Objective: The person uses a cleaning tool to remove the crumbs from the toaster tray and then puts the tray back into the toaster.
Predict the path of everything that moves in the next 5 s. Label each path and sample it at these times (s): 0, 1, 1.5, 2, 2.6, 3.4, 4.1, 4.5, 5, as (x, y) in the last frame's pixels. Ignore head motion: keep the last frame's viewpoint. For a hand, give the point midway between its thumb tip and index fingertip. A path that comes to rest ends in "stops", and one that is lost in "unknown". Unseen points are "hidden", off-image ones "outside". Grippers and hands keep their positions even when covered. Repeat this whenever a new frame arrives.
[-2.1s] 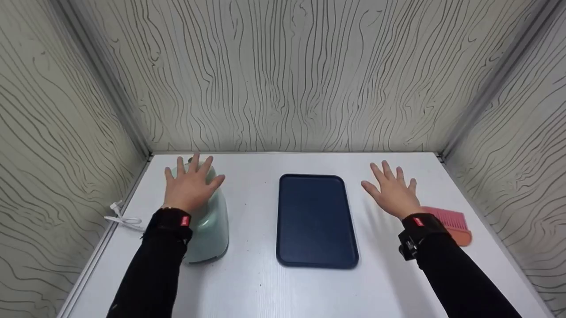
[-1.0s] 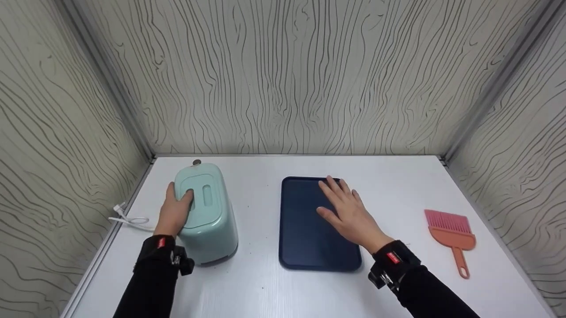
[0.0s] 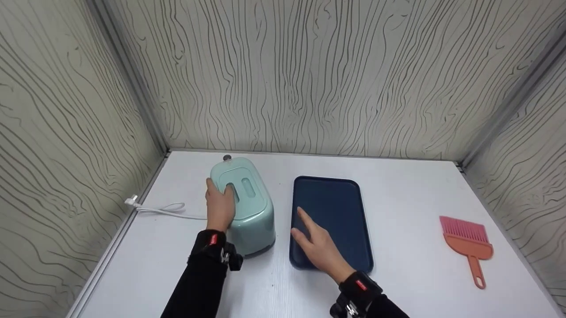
right hand: (303, 226) (284, 246) (279, 248) (276, 245) (275, 247) stops

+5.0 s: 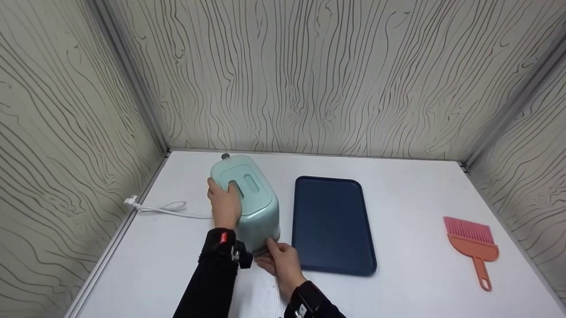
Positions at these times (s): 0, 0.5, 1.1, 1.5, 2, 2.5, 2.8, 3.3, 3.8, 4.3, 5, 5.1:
metal crumb tray: hidden hidden hidden (263, 252) (267, 254) (268, 257) (269, 259) (271, 261) (272, 263) (274, 266) (276, 269) (277, 270)
right hand: (274, 251) (274, 251) (275, 251) (278, 252) (281, 258) (282, 262) (283, 267) (287, 274) (291, 281) (295, 286) (300, 293) (301, 294)

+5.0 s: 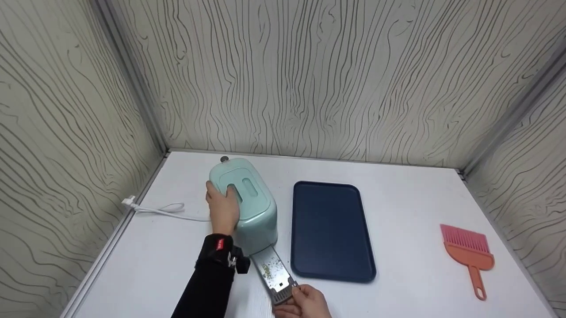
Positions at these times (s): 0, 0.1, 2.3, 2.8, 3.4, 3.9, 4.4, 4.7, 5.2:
metal crumb tray: (273, 274) (274, 275) hidden (304, 262) (313, 256) (321, 245) (325, 236) stops
left hand: (225, 191) (225, 191) (224, 191) (225, 191) (241, 187) (308, 237) (335, 278) (336, 279) (336, 274)

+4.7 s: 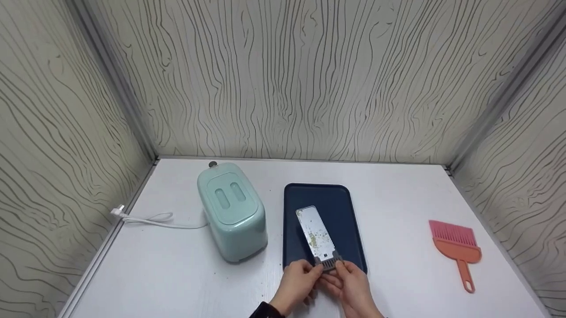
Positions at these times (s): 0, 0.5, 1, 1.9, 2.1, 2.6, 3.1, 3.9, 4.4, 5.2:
left hand: (328, 279) (327, 274) (324, 269) (312, 263) (310, 260) (306, 257) (303, 254) (301, 251) stops
right hand: (342, 268) (341, 265) (338, 265) (330, 266) (328, 266) (320, 267) (312, 269) (320, 269) (376, 251) (463, 266)

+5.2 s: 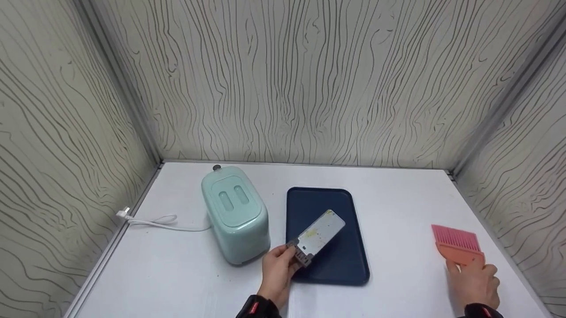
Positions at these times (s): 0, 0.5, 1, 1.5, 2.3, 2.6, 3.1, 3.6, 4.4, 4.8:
orange hand brush with pink bristles: (460, 252) (460, 253) (459, 253) (447, 238) (405, 234) (399, 236) (394, 236) (395, 238) (392, 223) (373, 205)
right hand: (466, 271) (477, 285) (475, 285) (467, 258) (426, 226) (415, 222) (408, 228) (408, 229) (408, 218) (390, 200)

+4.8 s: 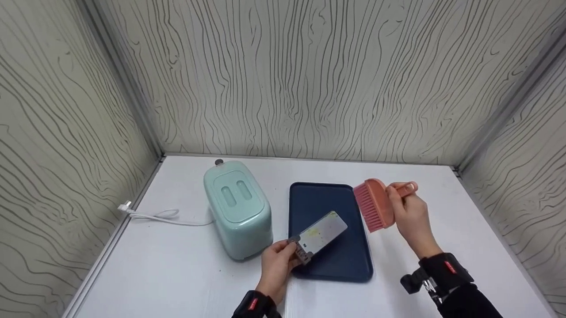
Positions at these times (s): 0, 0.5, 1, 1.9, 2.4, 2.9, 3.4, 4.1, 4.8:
orange hand brush with pink bristles: (379, 203) (341, 197) (318, 207) (323, 210) (338, 207) (350, 203) (351, 203) (356, 199) (334, 196)
right hand: (396, 197) (360, 189) (335, 197) (339, 202) (354, 199) (366, 198) (367, 197) (372, 195) (353, 192)

